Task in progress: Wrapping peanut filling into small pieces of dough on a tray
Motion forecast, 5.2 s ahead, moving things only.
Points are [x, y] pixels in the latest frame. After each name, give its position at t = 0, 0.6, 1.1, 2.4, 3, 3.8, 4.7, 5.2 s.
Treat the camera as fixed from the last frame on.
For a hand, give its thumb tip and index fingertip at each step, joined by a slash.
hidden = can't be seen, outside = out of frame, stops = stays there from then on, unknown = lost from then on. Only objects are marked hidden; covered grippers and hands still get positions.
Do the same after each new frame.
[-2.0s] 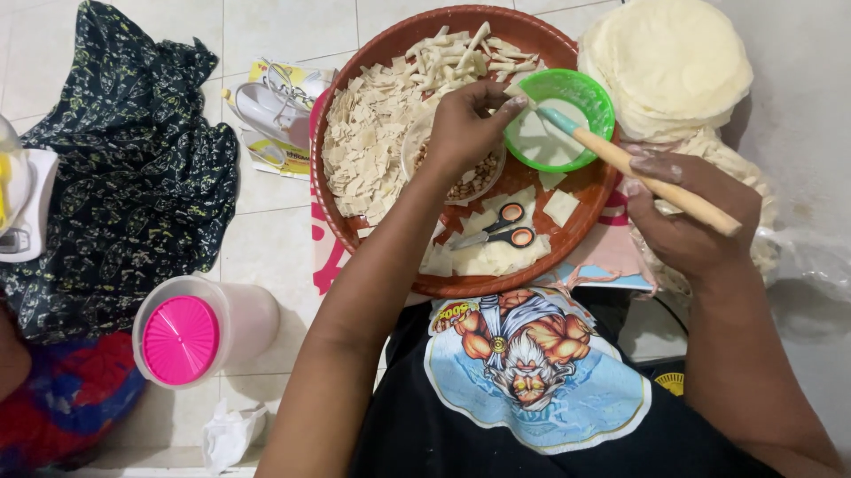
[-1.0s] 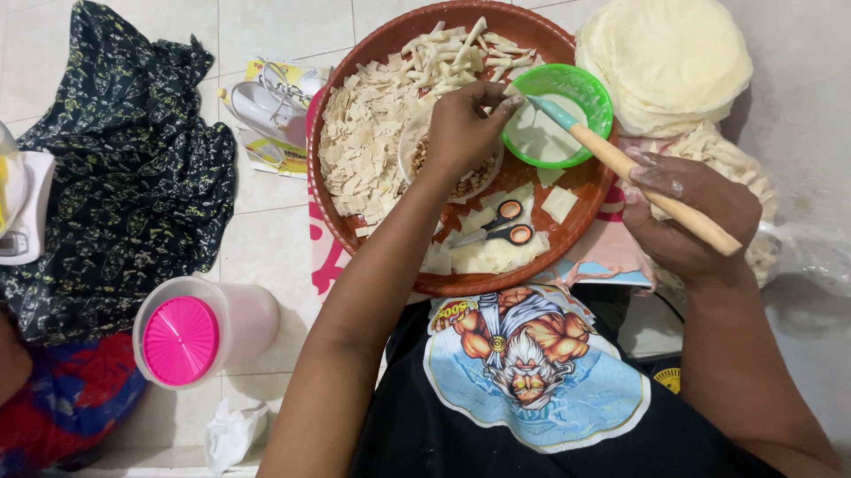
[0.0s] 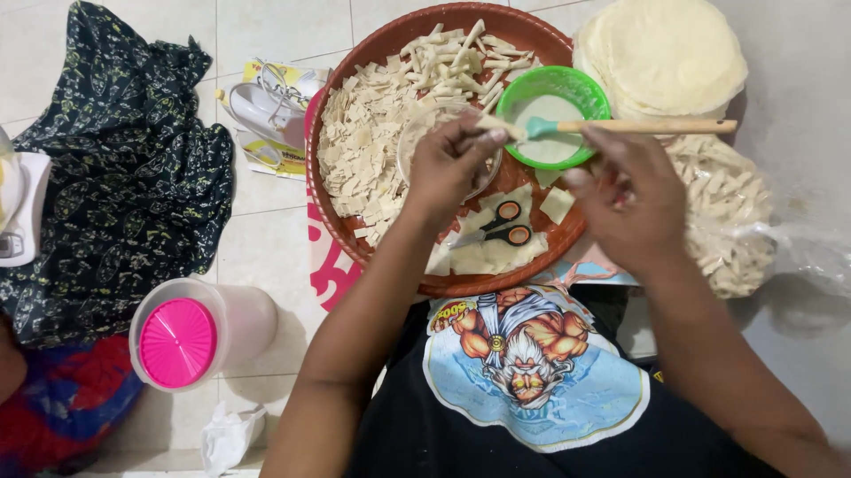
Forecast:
small rolled dough stick: [499, 126] [480, 139] [482, 140] [458, 38] hidden hidden hidden hidden
left hand: [496, 140]/[499, 132] [484, 152]/[480, 148] [483, 148]/[479, 143] [471, 65]/[460, 27] [504, 181]/[496, 133] [703, 407]/[756, 390] [377, 187]/[369, 161] [374, 198]/[380, 174]
right hand: [570, 175]/[585, 129] [495, 147]/[498, 146] [495, 161]/[513, 146] [542, 186]/[547, 154] [541, 193]/[546, 161] [538, 189]/[543, 160] [527, 191]/[524, 168] [529, 190]/[522, 171]

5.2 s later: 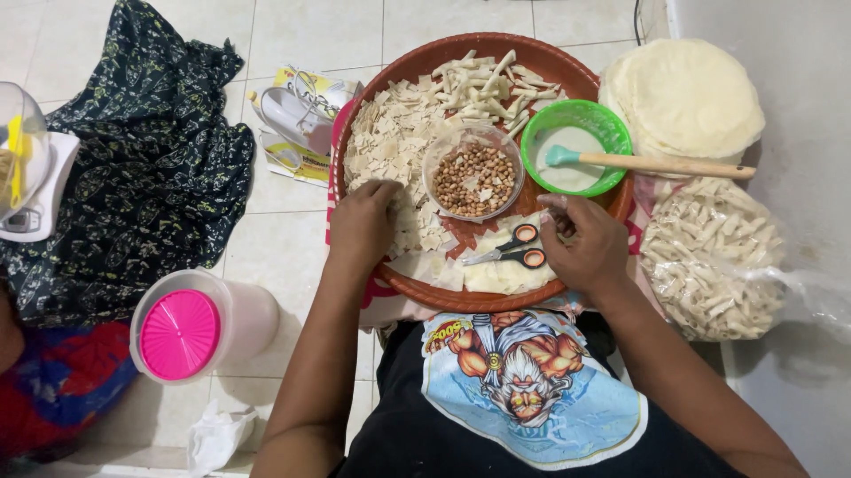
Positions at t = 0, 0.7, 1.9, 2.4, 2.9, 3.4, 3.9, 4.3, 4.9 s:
small flat dough piece: hidden hidden [453, 261] [491, 233] [493, 227] [534, 211] [519, 218] stops
left hand: [391, 212]/[399, 190] [429, 260]/[433, 229] [447, 269]/[454, 258] [482, 234]/[478, 220] [483, 228]/[480, 215] [479, 266]/[492, 246] [471, 261]/[484, 245] [466, 251]/[483, 237] [471, 256]/[475, 243]
right hand: [546, 216]/[541, 198] [538, 219]/[534, 207] [541, 220]/[535, 209] [510, 228]/[503, 213] [501, 232]/[501, 218] [534, 203]/[523, 216] [518, 213]/[520, 214] stops

